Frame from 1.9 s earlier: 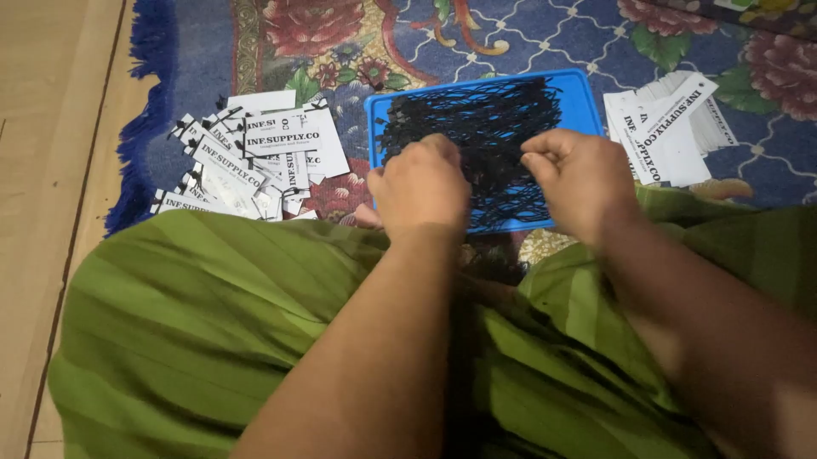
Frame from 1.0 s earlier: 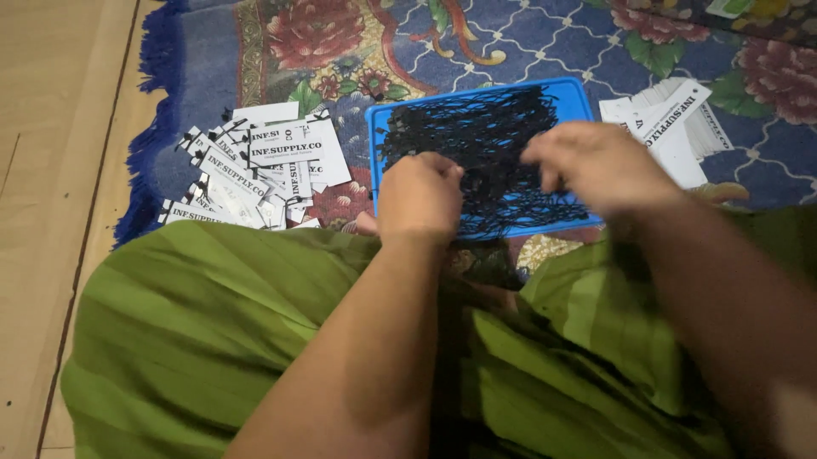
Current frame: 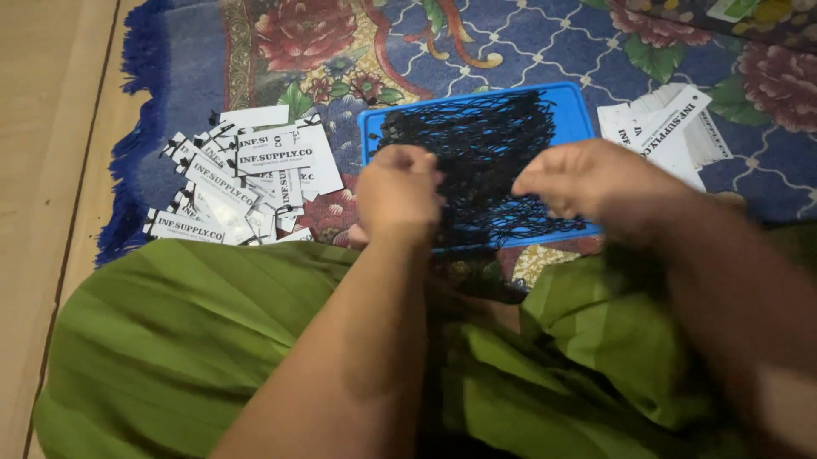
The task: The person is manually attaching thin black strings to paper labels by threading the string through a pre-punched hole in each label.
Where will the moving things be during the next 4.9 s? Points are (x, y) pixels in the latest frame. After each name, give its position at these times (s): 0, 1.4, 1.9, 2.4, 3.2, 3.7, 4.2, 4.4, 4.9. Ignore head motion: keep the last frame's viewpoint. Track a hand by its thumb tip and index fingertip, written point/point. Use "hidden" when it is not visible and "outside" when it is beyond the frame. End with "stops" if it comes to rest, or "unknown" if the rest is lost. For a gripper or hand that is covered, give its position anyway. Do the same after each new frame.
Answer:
white printed paper label: (669, 125) (682, 123) (666, 121) (523, 174) (525, 268) (527, 274) (525, 265) (525, 263) (525, 281)
thin black string: (479, 182) (507, 207) (499, 205) (496, 172) (511, 204) (513, 206) (517, 192) (513, 192) (499, 199)
left hand: (424, 155)/(432, 161) (497, 211)/(487, 205) (491, 210)/(481, 199) (488, 172)/(491, 180) (510, 214)/(520, 212) (522, 223)/(527, 197) (494, 192)/(517, 192) (492, 192)/(502, 197) (484, 197)/(494, 205)
right hand: (529, 188)/(524, 203) (662, 142)/(697, 157) (665, 177)/(655, 153) (572, 184)/(559, 186) (517, 205)/(522, 201) (530, 190)/(532, 194) (519, 199)/(515, 195) (521, 206)/(517, 197) (502, 228)/(501, 198)

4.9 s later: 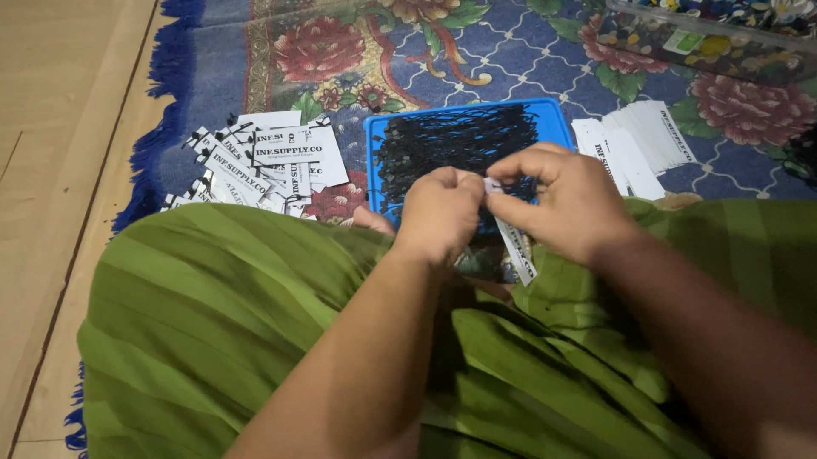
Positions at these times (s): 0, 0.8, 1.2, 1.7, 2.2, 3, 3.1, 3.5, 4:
white printed paper label: (513, 240) (473, 233) (475, 221) (477, 224) (480, 227) (483, 225) (485, 229) (477, 229) (473, 231)
thin black string: (490, 184) (470, 187) (489, 191) (491, 183) (493, 174) (491, 179) (491, 180) (489, 182) (483, 187)
left hand: (477, 183)/(485, 193) (447, 191)/(454, 192) (479, 181)/(476, 174) (502, 175)/(494, 190) (484, 176)/(487, 182) (493, 180)/(489, 190) (493, 179)/(491, 191) (479, 182)/(485, 193) (472, 187)/(473, 190)
right hand: (493, 205)/(492, 180) (527, 173)/(528, 171) (506, 215)/(500, 209) (493, 187)/(490, 192) (506, 186)/(502, 189) (491, 186)/(491, 189) (491, 184)/(490, 187) (497, 202)/(497, 202) (496, 197)/(490, 200)

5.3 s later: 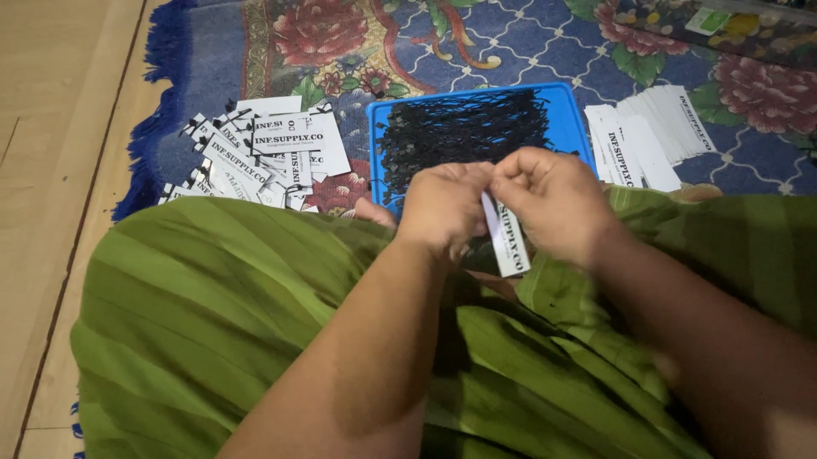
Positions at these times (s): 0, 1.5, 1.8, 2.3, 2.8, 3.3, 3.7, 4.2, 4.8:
white printed paper label: (504, 229) (505, 213) (512, 203) (488, 191) (487, 190) (489, 195) (478, 210) (491, 181) (495, 227)
thin black string: hidden (505, 167) (501, 162) (496, 155) (496, 150) (495, 160) (488, 169) stops
left hand: (483, 167)/(493, 180) (493, 169)/(495, 174) (500, 152)/(503, 178) (486, 159)/(493, 166) (476, 152)/(487, 161) (490, 140)/(497, 171) (471, 159)/(484, 175) (502, 185)/(497, 189) (477, 168)/(484, 175)
right hand: (497, 188)/(493, 187) (521, 169)/(516, 178) (508, 162)/(508, 166) (515, 161)/(518, 165) (509, 158)/(512, 163) (500, 163)/(503, 166) (504, 182)/(501, 179) (523, 171)/(520, 179) (503, 183)/(494, 177)

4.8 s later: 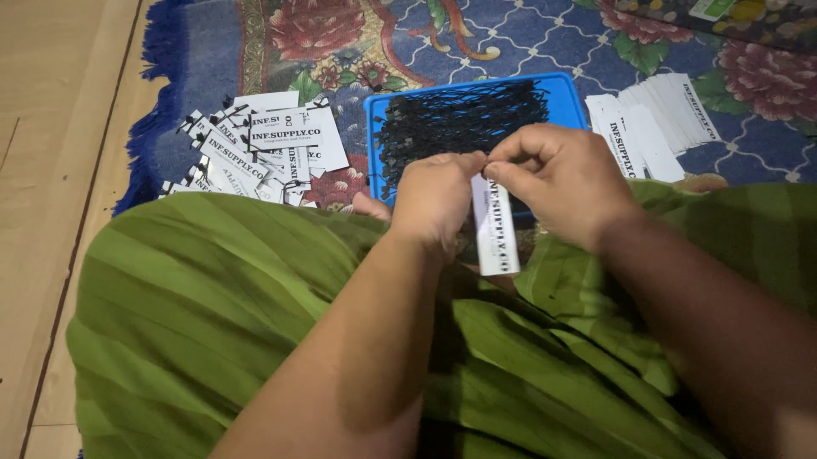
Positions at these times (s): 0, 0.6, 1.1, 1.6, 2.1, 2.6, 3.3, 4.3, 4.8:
white printed paper label: (494, 221) (510, 175) (442, 141) (263, 98) stops
thin black string: (485, 163) (462, 126) (445, 98) (227, 98) stops
thin black string: hidden hidden hidden hidden hidden (496, 198) (493, 198) (476, 168) (475, 154)
left hand: (475, 160)/(483, 167) (499, 176)/(509, 166) (420, 177)/(437, 173) (402, 153)/(413, 166) (470, 203)/(463, 211) (451, 195)/(451, 202) (446, 194)/(452, 203) (453, 177)/(464, 184) (424, 165)/(431, 167)
right hand: (502, 175)/(493, 169) (517, 157)/(517, 162) (552, 140)/(547, 126) (517, 204)/(512, 195) (523, 191)/(523, 196) (514, 203)/(508, 199) (516, 203)/(511, 203) (495, 178)/(485, 168) (520, 171)/(512, 163)

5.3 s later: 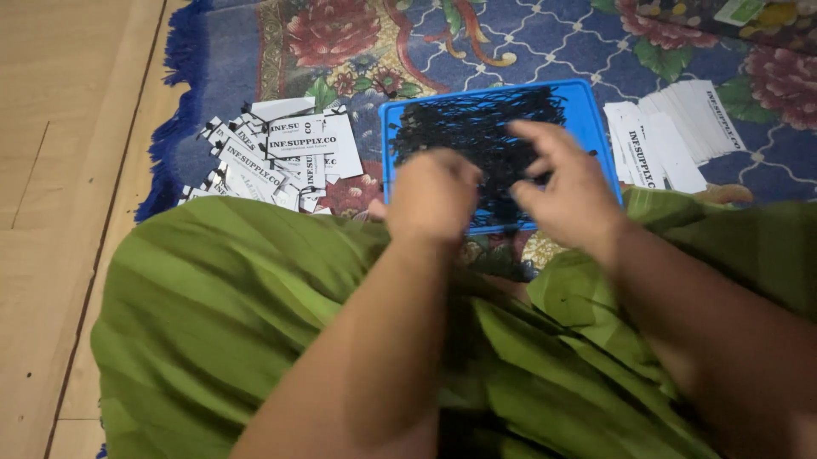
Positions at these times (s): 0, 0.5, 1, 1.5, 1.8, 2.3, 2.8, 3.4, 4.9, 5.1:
white printed paper label: hidden hidden hidden hidden (666, 138) (725, 138) (524, 192) (521, 206) (553, 215) (561, 221)
thin black string: (492, 182) (505, 168) (505, 201) (515, 209) (513, 205) (509, 197) (497, 157) (497, 183) (511, 168) (525, 152)
left hand: (469, 173)/(477, 177) (474, 175)/(478, 175) (485, 216)/(480, 225) (504, 212)/(498, 214) (501, 210)/(496, 213) (498, 200)/(491, 203) (494, 160)/(483, 160) (484, 179)/(486, 186) (498, 164)/(501, 175) (516, 155)/(495, 139)
right hand: (522, 190)/(515, 127) (536, 166)/(528, 162) (664, 112)/(642, 117) (652, 171)/(708, 179) (647, 175)/(695, 188) (716, 204)/(730, 203) (538, 207)/(538, 216) (522, 192)/(518, 185) (529, 182)/(522, 167) (532, 155)/(524, 150)

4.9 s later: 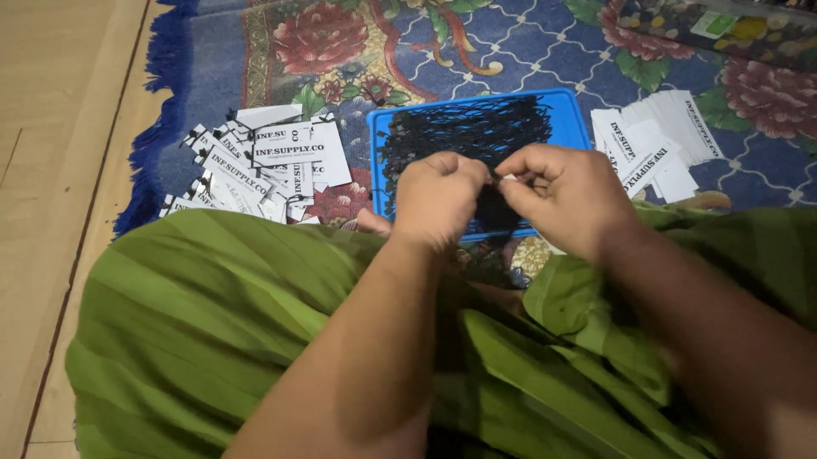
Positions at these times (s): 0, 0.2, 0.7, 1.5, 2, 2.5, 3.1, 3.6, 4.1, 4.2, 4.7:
white printed paper label: (536, 223) (544, 229) (474, 227) (497, 175) (479, 227) (482, 226) (472, 226) (474, 224) (479, 221) (474, 221) (474, 233)
thin black string: (495, 177) (508, 162) (517, 154) (502, 172) (493, 182) (494, 174) (488, 179) (492, 179) (490, 177) (487, 176) (490, 184)
left hand: (482, 173)/(485, 184) (499, 164)/(479, 148) (450, 196)/(459, 202) (513, 176)/(506, 190) (482, 180)/(490, 186) (473, 175)/(489, 184) (485, 176)/(485, 196) (481, 174)/(480, 184) (467, 174)/(474, 178) (466, 170)/(462, 171) (483, 177)/(485, 186)
right hand: (513, 191)/(506, 175) (515, 164)/(507, 160) (574, 136)/(580, 141) (510, 186)/(502, 179) (503, 196)/(503, 195) (510, 189)/(503, 187) (494, 194)/(491, 194) (496, 190)/(495, 193) (498, 181)/(496, 182) (498, 186)/(497, 188) (503, 189)/(498, 184)

